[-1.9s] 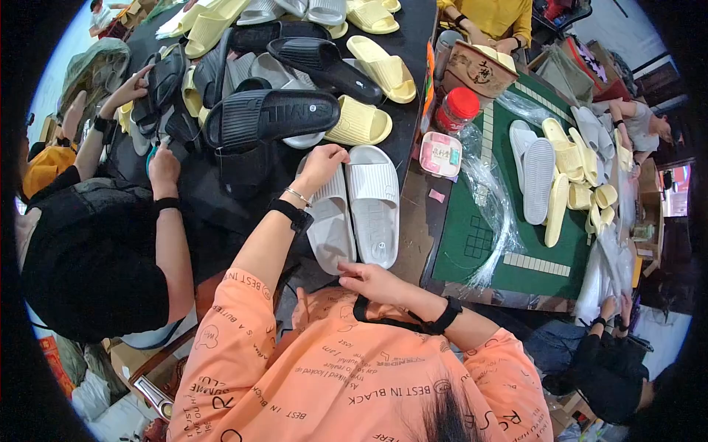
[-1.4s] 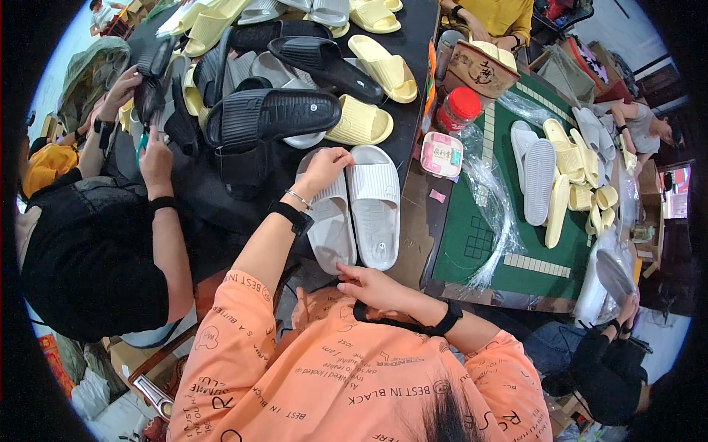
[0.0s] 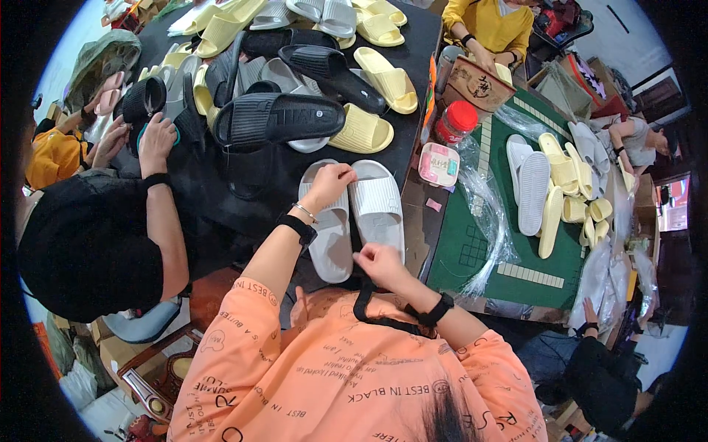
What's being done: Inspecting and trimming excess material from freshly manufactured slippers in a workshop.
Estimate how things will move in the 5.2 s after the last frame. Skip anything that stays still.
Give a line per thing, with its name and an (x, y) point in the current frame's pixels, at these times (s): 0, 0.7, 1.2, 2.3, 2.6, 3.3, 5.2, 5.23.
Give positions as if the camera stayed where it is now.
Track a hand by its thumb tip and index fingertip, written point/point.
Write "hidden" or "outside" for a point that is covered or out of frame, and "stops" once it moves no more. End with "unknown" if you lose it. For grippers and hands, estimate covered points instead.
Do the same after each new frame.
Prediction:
thin clear plastic tie: (354, 212) (352, 220) hidden (351, 162) (348, 165) hidden hidden hidden
right hand: (359, 253)/(366, 257) (353, 269)/(352, 276) (374, 226)/(371, 217) (357, 167)/(354, 168) (352, 170)/(350, 170) (358, 173)/(358, 173) (337, 238)/(345, 220) (342, 239)/(350, 220)

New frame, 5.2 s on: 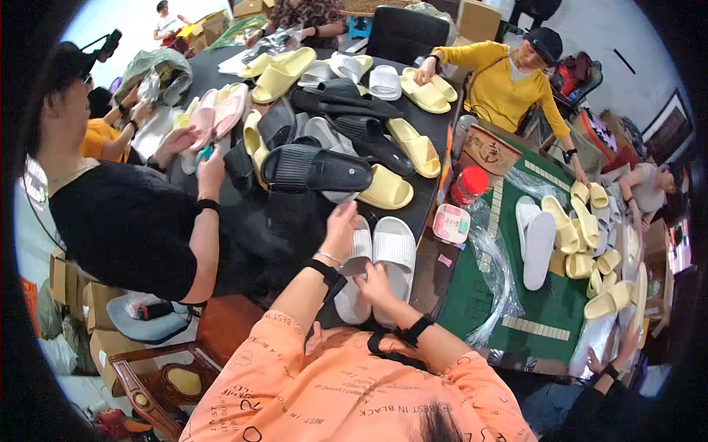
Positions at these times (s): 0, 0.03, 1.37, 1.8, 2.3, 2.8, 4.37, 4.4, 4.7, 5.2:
light grey slipper: (354, 273) (357, 274) (519, 322) stops
light grey slipper: (393, 267) (395, 269) (526, 342) stops
black slipper: (316, 170) (316, 170) (386, 237) (411, 251) (384, 253) stops
black slipper: hidden hidden hidden (366, 278) (335, 256) (350, 255) stops
thin clear plastic tie: hidden hidden hidden hidden hidden hidden (476, 327) (475, 321) (410, 314) (352, 259)
left hand: (351, 203)/(354, 203) (345, 200)/(350, 200) (359, 258)/(355, 252) (366, 278)/(348, 254) (326, 257)/(311, 242) (267, 318)/(274, 307) (459, 323)/(450, 335) (456, 325)/(445, 339) (391, 314)/(383, 320) (343, 217)/(341, 219)
right hand: (354, 280)/(363, 265) (359, 280)/(367, 265) (389, 285)/(414, 238) (421, 255)/(423, 246) (390, 261)/(403, 248) (491, 316)/(493, 319) (486, 325)/(484, 315) (490, 328)/(487, 319) (445, 297)/(443, 289) (361, 279)/(355, 287)

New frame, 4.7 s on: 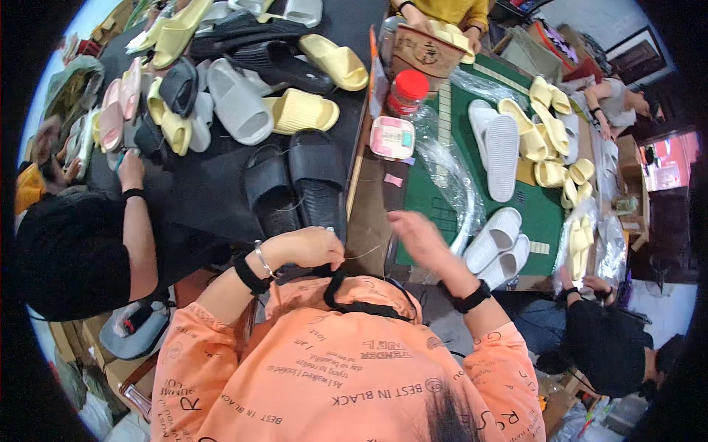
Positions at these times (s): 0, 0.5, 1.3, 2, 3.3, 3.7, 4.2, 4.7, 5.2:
thin clear plastic tie: (361, 255) (285, 203) (305, 195) (298, 193) hidden hidden (292, 142) stops
left hand: (338, 260)/(332, 267) (265, 158)/(265, 160) (282, 142)/(281, 144) (289, 141)/(291, 144) (307, 144)/(314, 145) (289, 140)/(297, 136) (281, 142)/(288, 138) stops
right hand: (398, 227)/(395, 218) (299, 224)/(295, 234) (341, 234)/(342, 232) (309, 243)/(309, 241) (310, 149)/(309, 143) (308, 139)/(308, 138) (302, 143)/(303, 145) stops

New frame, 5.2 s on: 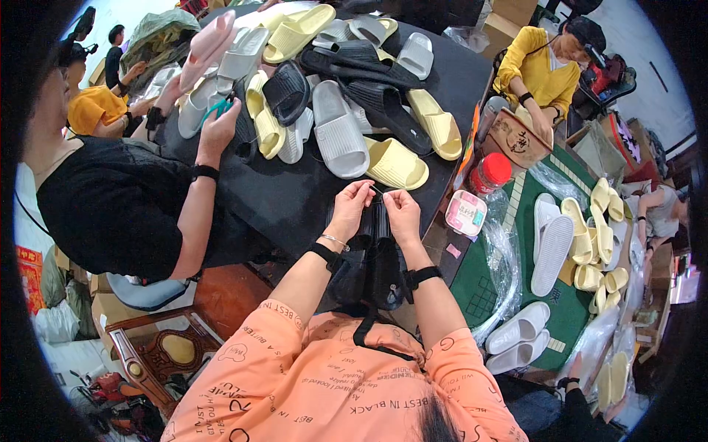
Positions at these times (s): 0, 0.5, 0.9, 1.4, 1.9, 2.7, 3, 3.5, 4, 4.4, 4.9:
left hand: (367, 184)/(373, 182) (372, 189)/(378, 186) (373, 187)/(378, 184) (373, 189)/(377, 187) (378, 194)/(382, 194) (376, 196)/(379, 195) (372, 192)/(377, 189) (375, 195)/(376, 192) (376, 197)/(380, 196) (370, 194)/(374, 191) (341, 189)/(353, 177)
right hand: (385, 195)/(386, 197) (390, 198)/(391, 201) (391, 197)/(391, 201) (382, 194)/(383, 195) (382, 196)/(382, 197) (382, 197)/(380, 200) (382, 195)/(379, 197) (380, 196)/(378, 199) (381, 196)/(379, 200) (383, 193)/(384, 194) (351, 258)/(362, 239)

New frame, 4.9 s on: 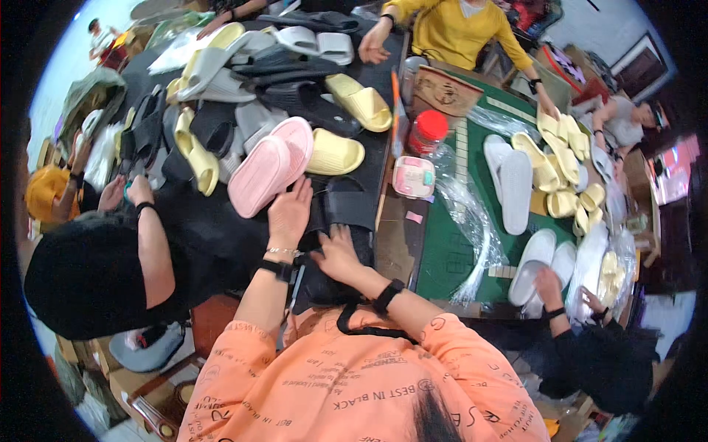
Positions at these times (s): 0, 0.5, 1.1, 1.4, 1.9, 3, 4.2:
black slipper: (348, 227) (505, 249) (509, 286) stops
black slipper: (313, 243) (493, 230) (510, 253) stops
pink slipper: (259, 177) (266, 194) (354, 247) (356, 261) (335, 259) (336, 236) (336, 236)
pink slipper: (293, 148) (309, 176) (317, 202) (329, 209) (290, 206) (292, 234) (291, 240)
left hand: (284, 191)/(292, 176) (263, 190)/(275, 185) (309, 234)/(307, 223) (310, 249)/(324, 231) (283, 221)/(280, 206) (271, 236)/(258, 208) (405, 296)/(399, 308)
right hand: (315, 253)/(321, 232) (504, 254)/(518, 246) (437, 239)/(424, 238) (366, 265)/(370, 243) (365, 294)/(365, 250) (451, 240)/(452, 236) (470, 276)/(471, 265)

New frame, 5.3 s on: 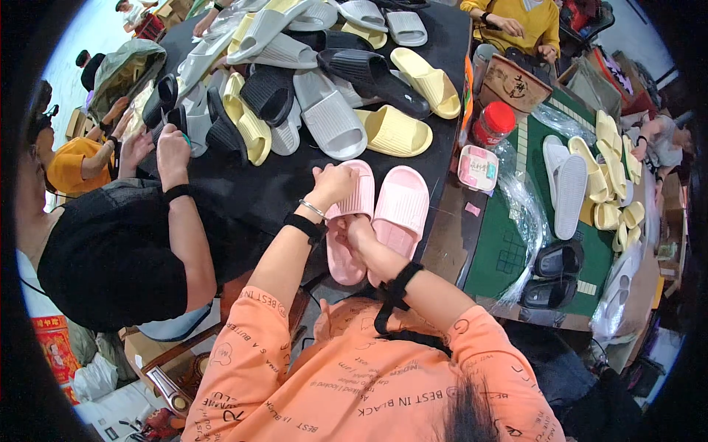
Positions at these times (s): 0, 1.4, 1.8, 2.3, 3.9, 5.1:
thin clear plastic tie: (354, 199) (384, 207) (385, 205) (392, 190) (384, 165) (383, 170)
left hand: (355, 172)/(349, 177) (382, 170)/(387, 168) (383, 170)/(384, 169) (398, 179)/(392, 178) (377, 165)/(382, 165) (381, 170)/(384, 173)
right hand: (341, 210)/(335, 213) (387, 262)/(390, 253) (386, 270)/(395, 243) (377, 244)/(378, 229) (391, 169)/(392, 172) (384, 174)/(383, 178)

